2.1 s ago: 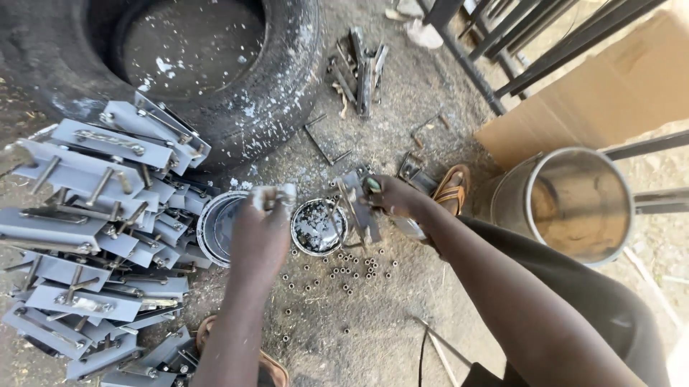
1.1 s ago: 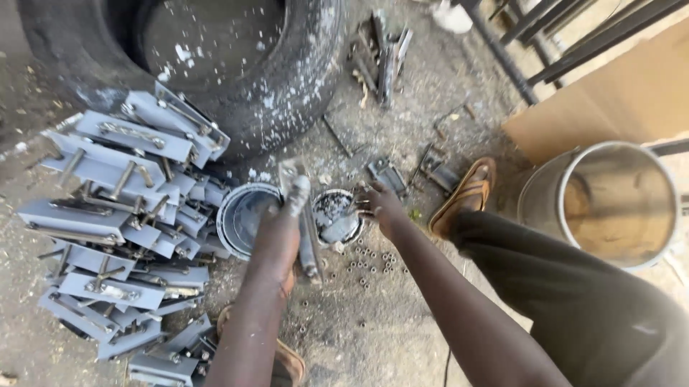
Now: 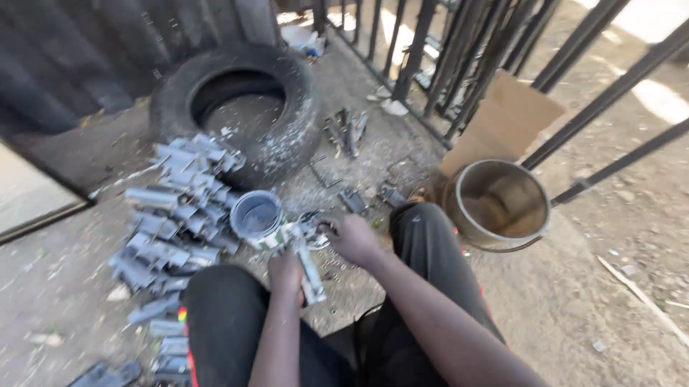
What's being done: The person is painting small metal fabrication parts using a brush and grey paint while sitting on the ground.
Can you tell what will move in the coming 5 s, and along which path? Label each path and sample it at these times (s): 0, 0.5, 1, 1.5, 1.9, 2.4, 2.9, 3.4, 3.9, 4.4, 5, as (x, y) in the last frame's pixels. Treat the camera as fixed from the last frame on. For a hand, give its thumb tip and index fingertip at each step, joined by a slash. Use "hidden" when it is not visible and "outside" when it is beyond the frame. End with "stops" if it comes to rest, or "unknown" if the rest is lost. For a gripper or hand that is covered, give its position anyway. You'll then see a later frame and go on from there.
metal angle bracket with two holes: (305, 263) (304, 256) (303, 257) (301, 257) (299, 254) (287, 255) (276, 255) (281, 254) stops
left hand: (298, 231)/(293, 243) (291, 226)/(290, 239) (297, 232)/(304, 242) (296, 229)/(303, 239) (286, 228)/(295, 238) (260, 225)/(282, 234) (255, 232)/(277, 242) (257, 231)/(276, 239) (263, 229)/(279, 237) (263, 226)/(281, 235) (281, 230)/(277, 241)
right hand: (325, 233)/(316, 226) (317, 217)/(317, 213) (318, 220)/(310, 224) (315, 219)/(308, 223) (321, 227)/(316, 227) (310, 243)/(311, 246) (310, 248)/(303, 248) (312, 251)/(303, 251) (312, 250)/(301, 251) stops

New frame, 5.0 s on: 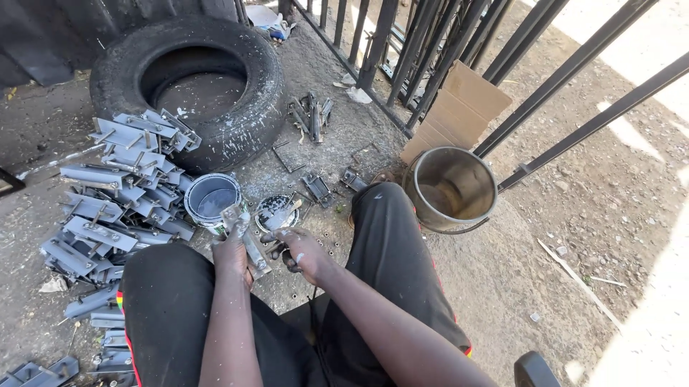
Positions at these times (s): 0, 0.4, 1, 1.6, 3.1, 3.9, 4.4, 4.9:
metal angle bracket with two holes: (247, 241) (238, 245) (231, 248) (232, 262) stops
dark metal clamp piece with protruding bolts: (255, 245) (247, 248) (242, 248) (243, 263) (246, 259) stops
left hand: (246, 217)/(241, 229) (226, 220)/(228, 234) (214, 224)/(219, 234) (203, 241)/(219, 243) (203, 242)/(227, 246) stops
right hand: (279, 233)/(269, 236) (281, 240)/(272, 240) (286, 233)/(271, 245) (271, 255)/(266, 263) (261, 255)/(261, 252) (266, 256)/(260, 250) (270, 255)/(262, 248) (271, 258)/(263, 248)

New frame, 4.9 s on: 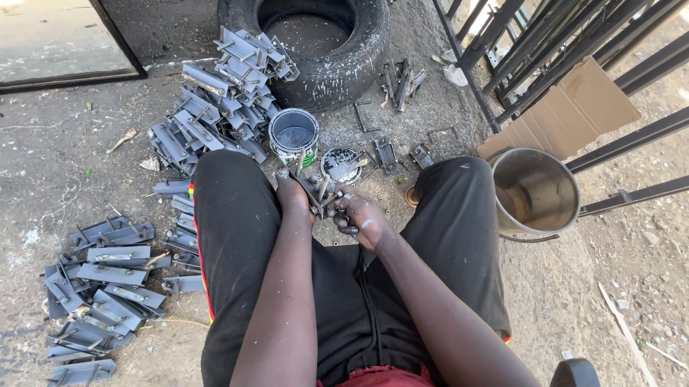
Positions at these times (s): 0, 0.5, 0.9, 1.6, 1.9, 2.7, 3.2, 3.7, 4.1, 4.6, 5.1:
metal angle bracket with two holes: (304, 190) (312, 186) (338, 192) (342, 182) (340, 181) (345, 182) (347, 192) (346, 192) (348, 193) (349, 195) (337, 194)
dark metal clamp piece with protruding bolts: (314, 191) (328, 190) (349, 189) (352, 194) (351, 192) (357, 196) (357, 199) (356, 197) (356, 198) (357, 198) (346, 194)
left hand: (283, 168)/(301, 177) (291, 163)/(309, 168) (322, 160)/(339, 169) (341, 175)/(335, 167) (339, 175)/(337, 167) (340, 176)/(337, 169) (348, 171)/(348, 170) (345, 171)/(351, 169) (348, 172)/(352, 169) (349, 168)/(355, 174) (327, 163)/(334, 167)
right hand: (340, 197)/(333, 187) (353, 185)/(343, 186) (375, 158)/(367, 167) (366, 162)/(363, 161) (362, 167)/(358, 163) (369, 162)/(366, 167) (374, 170)/(358, 163) (376, 163)/(363, 166) (378, 167)/(365, 162) (377, 167)/(362, 163) (383, 174)/(369, 165)

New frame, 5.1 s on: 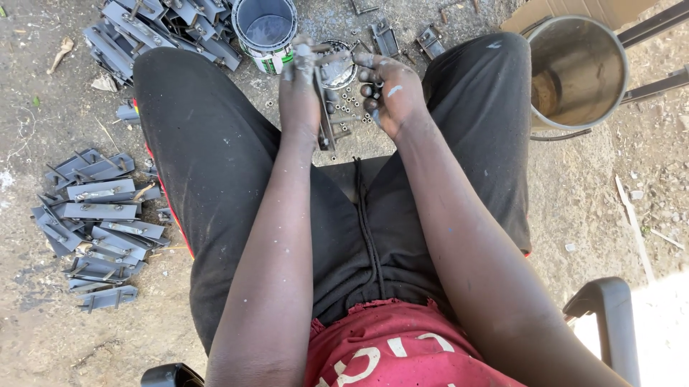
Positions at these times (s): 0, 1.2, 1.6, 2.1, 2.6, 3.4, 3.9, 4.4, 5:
paintbrush with green-tipped wooden handle: (340, 68) (340, 68) (340, 68) (340, 68) (340, 68) (340, 68) (348, 63) (338, 41) (282, 4)
metal angle bracket with two holes: (320, 99) (331, 79) (326, 83) (338, 91) (297, 26) outside outside outside outside
dark metal clamp piece with protruding bolts: (331, 99) (350, 86) (410, 62) (356, 76) (414, 30) (358, 99) stops
left hand: (301, 56)/(313, 62) (316, 69)/(319, 59) (313, 71)/(314, 60) (331, 87)/(331, 84) (288, 23)/(292, 16) outside outside outside outside
right hand: (378, 66)/(359, 55) (350, 65)/(354, 67) (420, 31)/(387, 49) (342, 100)/(354, 99) (400, 31)/(396, 27) (363, 96)/(367, 91) (373, 85)/(370, 75) (349, 72)/(351, 73) (298, 37)/(309, 39)

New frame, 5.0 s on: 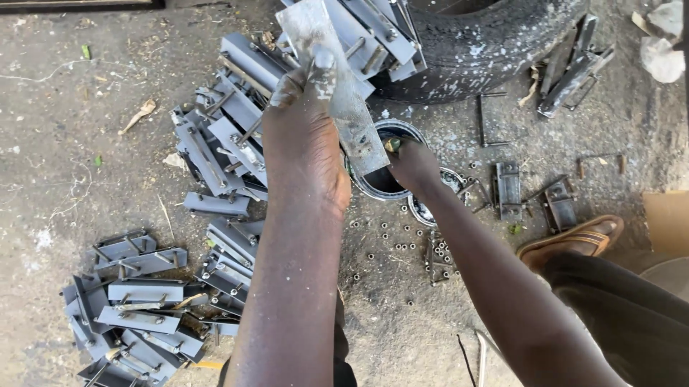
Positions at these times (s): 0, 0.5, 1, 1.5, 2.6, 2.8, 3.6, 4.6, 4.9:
paintbrush with green-tipped wooden handle: (393, 148) (392, 152) (416, 134) (385, 149) (411, 156) (411, 156) (678, 138) outside outside
metal angle bracket with two holes: (334, 86) (316, 92) (367, 57) (355, 64) (357, 85) (354, 90) (508, 111) (493, 112) (495, 110)
left hand: (324, 66)/(331, 67) (271, 60)/(282, 53) (302, 81)/(310, 84) (301, 90)/(329, 87) (323, 91)/(323, 99) (323, 92)/(326, 96) (387, 98)/(378, 92) (437, 122)/(438, 121) (446, 116)/(447, 114)
right hand: (391, 158)/(402, 159) (393, 152)/(397, 147) (419, 146)/(413, 138) (380, 157)/(393, 166) (413, 165)/(415, 162) (412, 160)/(411, 157) (582, 110)/(569, 110) (599, 128)/(606, 106) (666, 119)/(674, 97)

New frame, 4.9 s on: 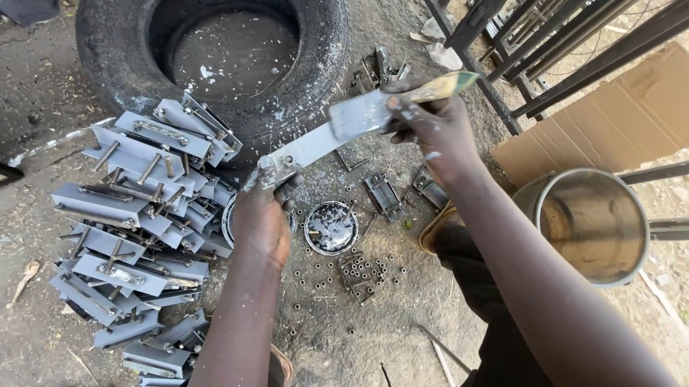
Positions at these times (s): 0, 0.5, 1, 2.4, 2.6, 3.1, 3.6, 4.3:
paintbrush with green-tipped wooden handle: (398, 102) (362, 131) (384, 103) (392, 111) (427, 97) (410, 105) (427, 100) (404, 105)
metal angle bracket with two holes: (310, 147) (309, 150) (312, 150) (339, 157) (339, 157) (322, 153) (322, 151) (331, 162)
left hand: (271, 169)/(280, 164) (285, 172)/(295, 166) (285, 176)/(287, 170) (292, 206)/(307, 176) (290, 206)/(302, 177) (283, 192)/(297, 169) (277, 193)/(290, 168) (292, 194)/(302, 177)
right hand: (398, 112)/(396, 95) (360, 130)/(352, 116) (370, 108)/(370, 101) (390, 109)/(380, 106) (417, 111)/(415, 104) (397, 101)/(398, 94) (425, 96)/(420, 94) (399, 107)/(393, 105)

